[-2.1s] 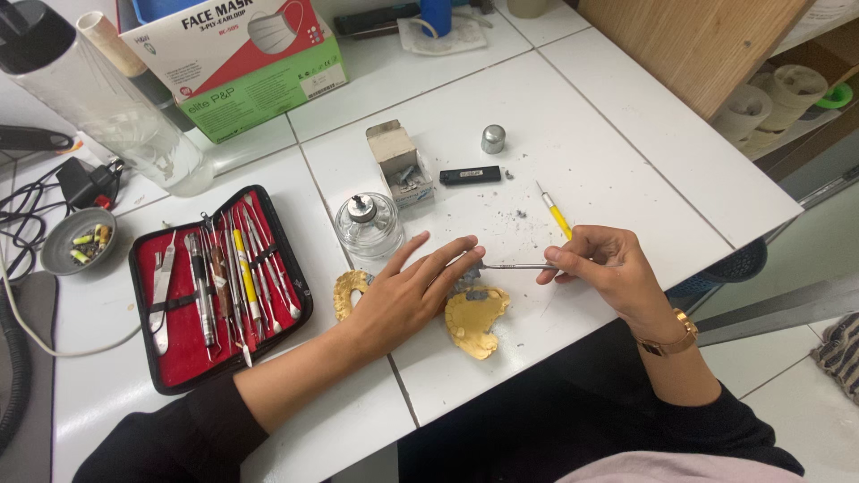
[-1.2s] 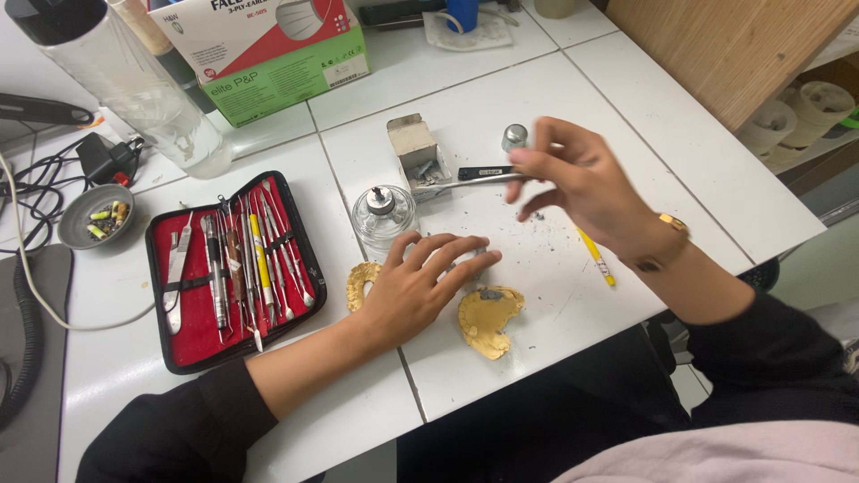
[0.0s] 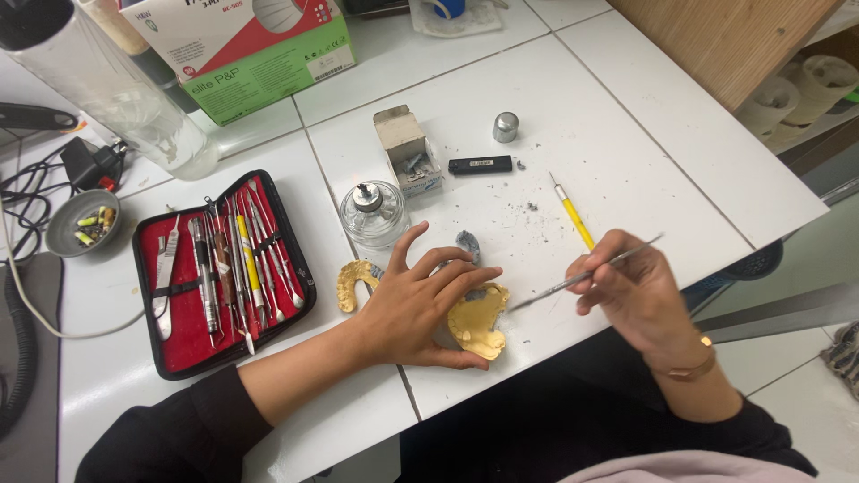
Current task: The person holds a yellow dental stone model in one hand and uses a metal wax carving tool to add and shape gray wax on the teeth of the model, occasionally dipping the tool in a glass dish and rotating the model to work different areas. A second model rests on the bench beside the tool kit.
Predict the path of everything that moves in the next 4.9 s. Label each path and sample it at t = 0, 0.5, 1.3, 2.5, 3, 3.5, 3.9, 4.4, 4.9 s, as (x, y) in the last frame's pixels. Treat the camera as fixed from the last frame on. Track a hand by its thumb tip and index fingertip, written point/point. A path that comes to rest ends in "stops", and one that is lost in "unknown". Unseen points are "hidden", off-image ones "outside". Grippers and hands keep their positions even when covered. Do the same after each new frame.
metal wax carving tool: (585, 274) (587, 278) (568, 323) stops
left hand: (485, 377)/(495, 272) (476, 388)/(488, 286) (474, 391)/(476, 296) (476, 394)/(476, 301) (478, 393)/(476, 300) stops
right hand: (605, 267)/(593, 267) (583, 274)/(574, 270) (540, 335)/(544, 312) (534, 333)/(537, 313) (537, 333)/(539, 313) (540, 330)/(540, 311) stops

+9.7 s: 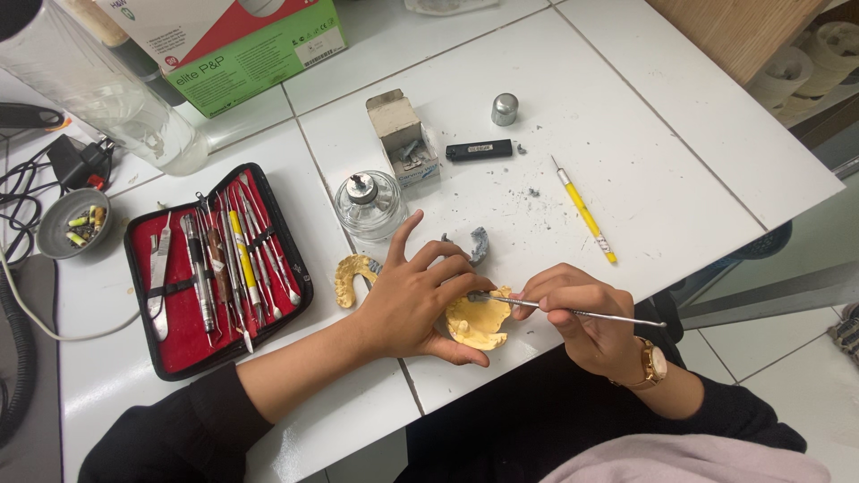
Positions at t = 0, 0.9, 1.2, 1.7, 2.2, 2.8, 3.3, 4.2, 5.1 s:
metal wax carving tool: (574, 311) (569, 327) (569, 326) (569, 325) (568, 324) (568, 325) (569, 324) (576, 336) (570, 335)
right hand: (546, 319)/(544, 300) (539, 342)/(541, 310) (539, 338)/(542, 310) (540, 339)/(542, 308) (539, 338)/(541, 308) (538, 337)/(541, 309) (542, 339)/(544, 308) (555, 347)/(554, 317) (546, 350)/(548, 318)

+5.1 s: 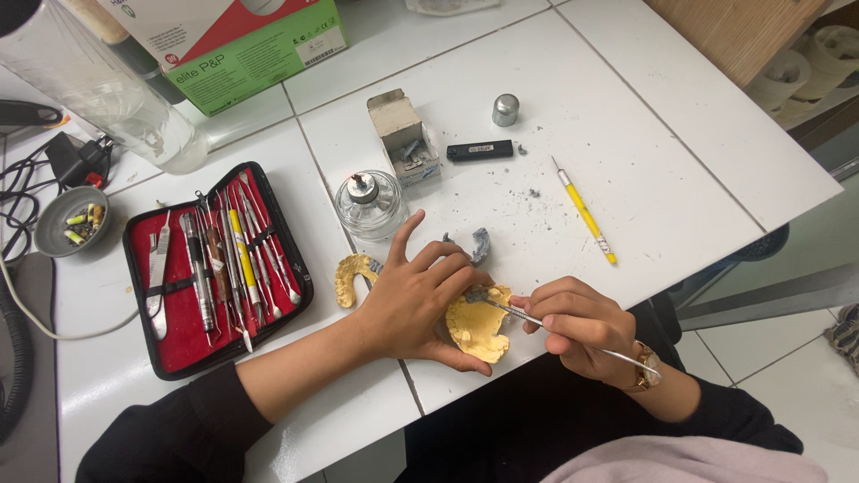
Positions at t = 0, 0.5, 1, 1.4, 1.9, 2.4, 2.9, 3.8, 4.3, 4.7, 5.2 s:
yellow dental stone model with full palate: (478, 325) (478, 325) (477, 325) (479, 322) (477, 317) (476, 314) (481, 340) (483, 343) stops
metal wax carving tool: (570, 335) (571, 334) (571, 333) (619, 293) (605, 263) (602, 249) (542, 215) (437, 172) stops
left hand: (483, 386)/(479, 285) (483, 387)/(478, 284) (482, 389)/(479, 285) (486, 376)/(486, 280) (482, 354)/(488, 279) (491, 359)/(482, 269) (479, 394)/(511, 305) (485, 398)/(523, 309) (485, 398)/(522, 313) stops
right hand: (546, 350)/(549, 318) (548, 348)/(548, 317) (549, 346)/(551, 316) (633, 306)/(620, 280) (606, 264)/(604, 253) (601, 256)/(611, 242) (551, 220)/(563, 207) (437, 164)/(456, 166) (441, 146)/(455, 162) (445, 148)/(447, 165) (442, 152)/(442, 166)

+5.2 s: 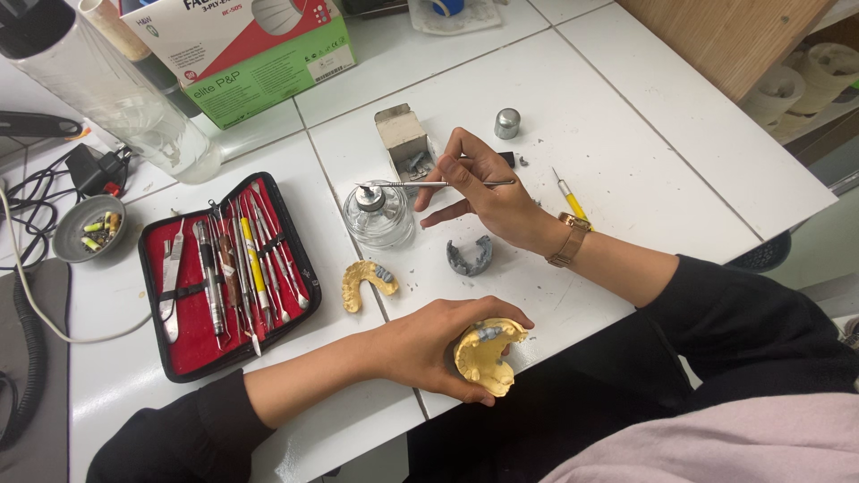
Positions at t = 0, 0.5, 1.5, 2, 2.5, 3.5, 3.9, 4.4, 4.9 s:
yellow dental stone model with full palate: (489, 354) (489, 355) (488, 357) (488, 358) (488, 357) (480, 333) (479, 339) stops
metal wax carving tool: (436, 184) (437, 184) (565, 304) (556, 306) (556, 304) (573, 299) (606, 324) (614, 352) (614, 356)
left hand: (488, 405)/(525, 323) (489, 406)/(527, 324) (489, 407)/(528, 327) (486, 408)/(527, 328) (486, 408)/(528, 327) (493, 380)/(514, 301) (497, 382)/(526, 304) (493, 380)/(530, 299) (493, 380)/(530, 296)
right hand: (447, 162)/(446, 176) (447, 162)/(447, 175) (559, 306)/(571, 304) (552, 311)/(558, 310) (552, 308)/(556, 309) (561, 305)/(552, 295) (598, 333)/(583, 311) (595, 365)/(583, 335) (594, 367)/(576, 340)

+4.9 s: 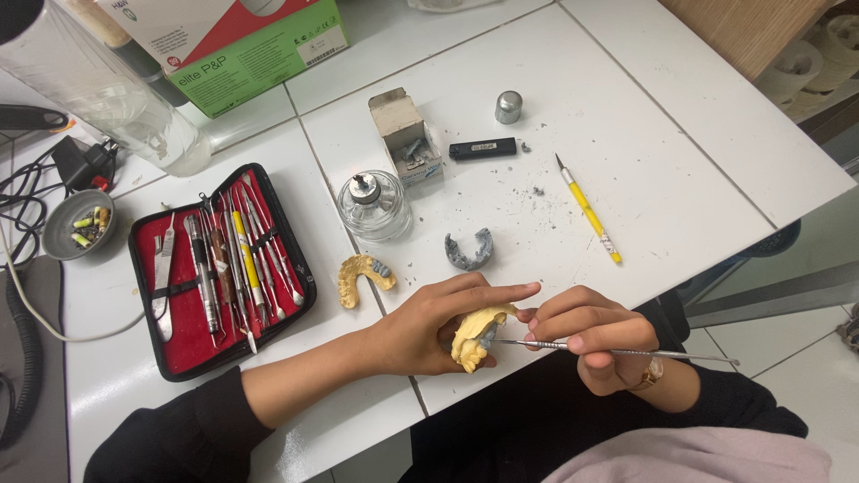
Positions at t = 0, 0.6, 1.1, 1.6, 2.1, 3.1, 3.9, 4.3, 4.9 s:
right hand: (597, 361)/(579, 334) (593, 362)/(575, 335) (593, 359)/(579, 334) (596, 355)/(579, 331) (598, 353)/(583, 329) (594, 354)/(580, 327) (595, 350)/(579, 323) (590, 354)/(576, 327) (580, 356)/(565, 335)

